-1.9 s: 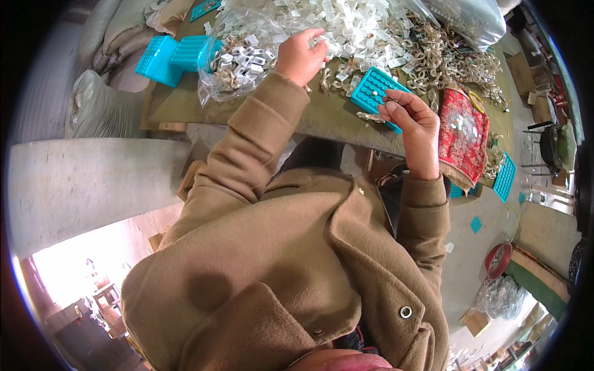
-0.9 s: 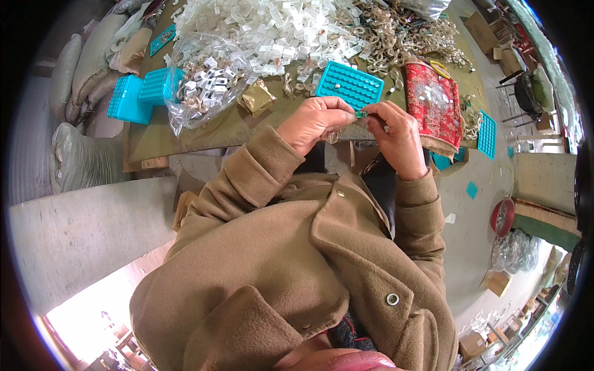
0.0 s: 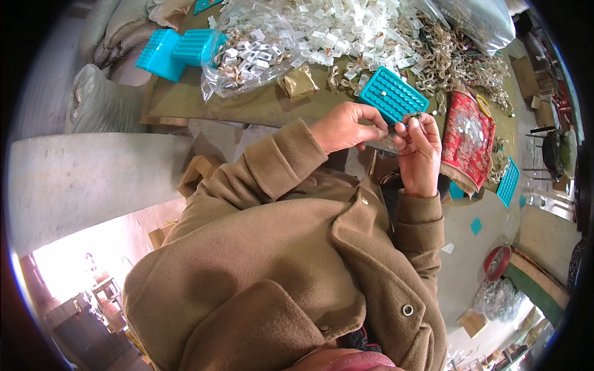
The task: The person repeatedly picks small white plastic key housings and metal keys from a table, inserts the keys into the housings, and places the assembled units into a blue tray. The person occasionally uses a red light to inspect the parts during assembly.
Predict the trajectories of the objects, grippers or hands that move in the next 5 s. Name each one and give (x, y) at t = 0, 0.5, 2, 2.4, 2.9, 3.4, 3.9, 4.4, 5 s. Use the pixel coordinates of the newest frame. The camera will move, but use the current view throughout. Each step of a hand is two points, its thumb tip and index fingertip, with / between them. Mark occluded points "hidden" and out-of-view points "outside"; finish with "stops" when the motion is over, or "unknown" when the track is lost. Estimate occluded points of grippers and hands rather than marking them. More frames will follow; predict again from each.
LED wire string with green circuit board: (394, 133) (387, 137) (387, 136) (389, 133) (382, 124) (398, 122) (360, 127) (364, 148) (361, 147)
white hinged plastic housing: hidden hidden (395, 100) (401, 103) (374, 97) (365, 87) (352, 94) (353, 114) (350, 107)
left hand: (380, 129)/(384, 129) (328, 41)/(333, 31) (381, 112)/(390, 97) (385, 111)/(396, 98) (370, 99)/(379, 101) (354, 87)/(365, 91) (343, 96)/(354, 99) (351, 121)/(359, 122) (346, 114)/(355, 116)
right hand: (415, 120)/(417, 118) (401, 121)/(405, 124) (391, 120)/(390, 120) (392, 116)/(390, 117) (390, 118)/(392, 102) (389, 117)/(398, 115) (380, 126)/(383, 118) (387, 95)/(388, 92) (390, 92)/(395, 92)

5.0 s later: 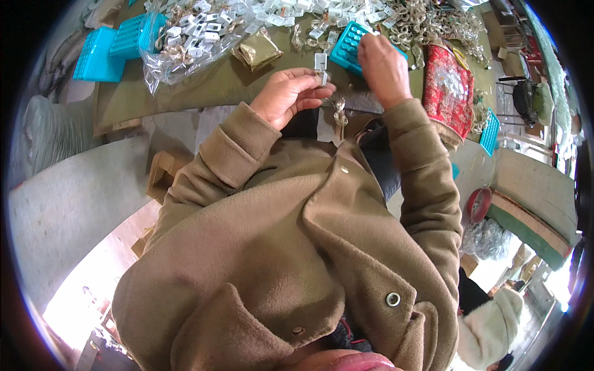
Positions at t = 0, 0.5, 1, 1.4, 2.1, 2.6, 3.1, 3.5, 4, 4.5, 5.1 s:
empty blue battery tray: (353, 48) (368, 51) (374, 48) (425, 45) (486, 129) (488, 125) (492, 130) stops
LED wire string with green circuit board: (339, 111) (331, 122) (333, 120) (344, 119) (360, 138) (357, 138) (354, 121) (357, 132) (365, 121) (362, 120) (355, 124)
white hinged plastic housing: (320, 69) (330, 74) (326, 73) (340, 77) (363, 97) (357, 98) (341, 86) (358, 88) (363, 84) (368, 84) (360, 79)
left hand: (317, 77)/(327, 77) (323, 82)/(332, 83) (321, 81)/(328, 79) (335, 85)/(341, 86) (358, 102)/(361, 101) (353, 105)/(356, 103) (339, 97)/(347, 96) (354, 98)/(359, 99) (360, 94)/(365, 96) (362, 100)/(367, 95) (356, 86)/(361, 92)
right hand: (363, 48)/(367, 48) (369, 76)/(378, 75) (382, 63)/(385, 67) (443, 63)/(439, 64) (492, 139)/(492, 138) (490, 124)/(489, 123) (403, 81)/(399, 74) (388, 81)/(387, 74) (389, 85)/(392, 82) (368, 98)/(373, 94) (387, 79)/(388, 76)

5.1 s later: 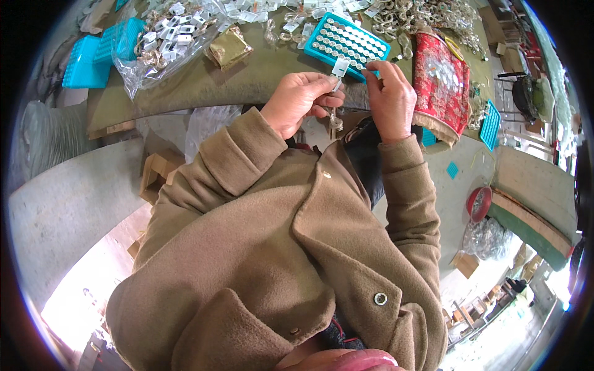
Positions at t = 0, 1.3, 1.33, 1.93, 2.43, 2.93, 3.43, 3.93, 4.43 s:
LED wire string with green circuit board: (335, 121) (357, 110) (357, 111) (354, 129) (367, 122) (397, 132) (371, 142) (370, 142) (378, 135)
white hinged plastic housing: (339, 72) (355, 81) (356, 81) (358, 98) (377, 98) (406, 117) (400, 111) (397, 107) (402, 99)
left hand: (334, 80)/(341, 87) (342, 93)/(352, 91) (343, 92)/(353, 91) (348, 86)/(352, 92) (364, 80)/(371, 98) (403, 117)/(407, 117) (401, 111)/(405, 117) (395, 107)/(402, 115) (394, 86)/(407, 101)
right hand: (370, 71)/(371, 67) (356, 83)/(356, 75) (357, 83)/(353, 81) (370, 87)/(353, 77) (374, 107)/(382, 86) (442, 105)/(443, 101) (431, 103)/(434, 98) (429, 100)/(432, 91) (444, 100)/(440, 96)

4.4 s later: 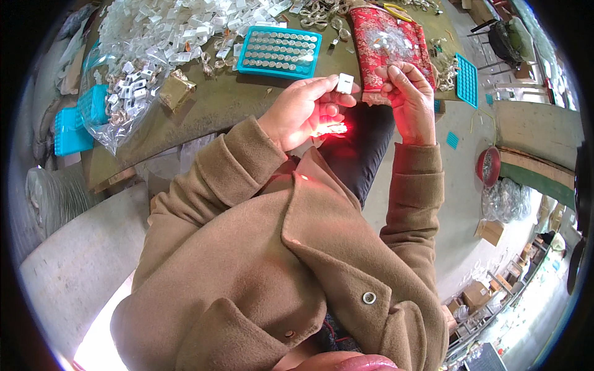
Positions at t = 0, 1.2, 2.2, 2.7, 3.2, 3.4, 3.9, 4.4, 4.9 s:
LED wire string with green circuit board: (330, 129) (299, 137) hidden hidden hidden hidden hidden hidden hidden
white hinged plastic housing: (345, 84) (307, 90) hidden hidden hidden hidden hidden hidden hidden
gold foil packet: (175, 90) (175, 90) (179, 88) (177, 91) (141, 170) (116, 190) (98, 134) stops
left hand: (331, 74)/(352, 84) (298, 80)/(308, 92) (120, 103)/(118, 88) (223, 162)/(234, 160) (155, 167)/(146, 147) (128, 175)/(120, 163) (99, 131)/(103, 130) (99, 135)/(102, 138) (97, 138)/(104, 141)
right hand: (394, 69)/(390, 66) (319, 89)/(315, 84) (181, 85)/(198, 61) (181, 99)/(200, 65) (147, 149)/(154, 137) (133, 165)/(133, 139) (173, 150)/(166, 142) (186, 144)/(177, 141) (196, 146)/(191, 143)

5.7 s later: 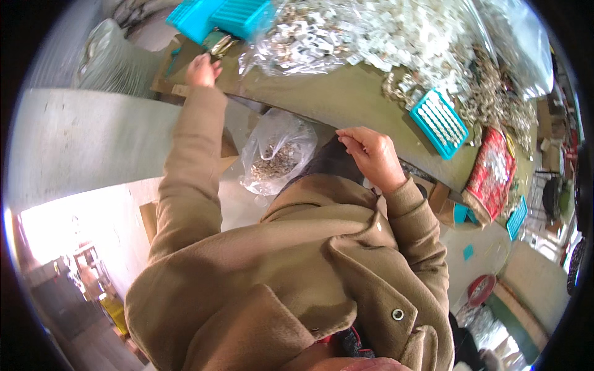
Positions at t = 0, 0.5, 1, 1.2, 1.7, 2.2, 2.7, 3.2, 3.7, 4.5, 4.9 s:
LED wire string with green circuit board: hidden (389, 86) (386, 96) (397, 126) (397, 155) (408, 152) (422, 147) (415, 154) (412, 155) (396, 156) (418, 161)
white hinged plastic housing: hidden hidden hidden hidden hidden hidden hidden hidden (375, 54) (369, 55) (405, 136)
left hand: (206, 55)/(206, 54) (384, 83)/(376, 89) (384, 88)/(379, 90) (394, 119)/(388, 119) (414, 130)/(413, 135) (422, 135)/(422, 137) (414, 144)/(413, 142) (387, 55)/(385, 32) (377, 64)/(378, 52) (367, 59)/(365, 52) (402, 128)/(401, 129)
right hand: (348, 138)/(345, 133) (398, 126)/(396, 133) (410, 124)/(408, 120) (416, 107)/(416, 95) (422, 134)/(421, 125) (431, 138)/(426, 141) (434, 142)/(437, 139) (427, 148)/(430, 147) (423, 149)/(424, 149) (407, 144)/(408, 146) (422, 145)/(427, 145)

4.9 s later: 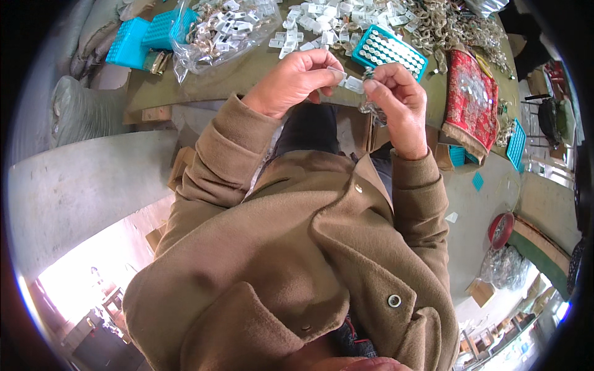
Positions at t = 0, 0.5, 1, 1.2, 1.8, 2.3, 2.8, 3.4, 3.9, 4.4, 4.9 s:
LED wire string with green circuit board: (370, 102) (366, 100) (363, 110) (363, 110) (367, 108) (369, 107) (380, 108) (389, 118) (386, 113) stops
white hinged plastic housing: (346, 81) (365, 66) (367, 62) (371, 62) (349, 65) (344, 59) (367, 73) (374, 88) (376, 75) (385, 75) (374, 79)
left hand: (339, 74)/(340, 76) (356, 75)/(360, 66) (357, 75)/(363, 62) (360, 77)/(364, 62) (349, 68)/(359, 68) (335, 57)/(348, 57) (356, 72)/(368, 76) (371, 96)/(378, 97) (369, 83)/(378, 84) (376, 87)/(381, 83) (370, 86)/(376, 87)
right hand: (367, 84)/(373, 82) (376, 81)/(377, 81) (375, 81)/(374, 83) (371, 81)/(371, 83) (367, 90)/(368, 73) (365, 92)/(368, 88) (390, 104)/(393, 101) (405, 80)/(408, 76) (398, 77)/(400, 72) (386, 88)/(392, 83) (394, 84)/(388, 77)

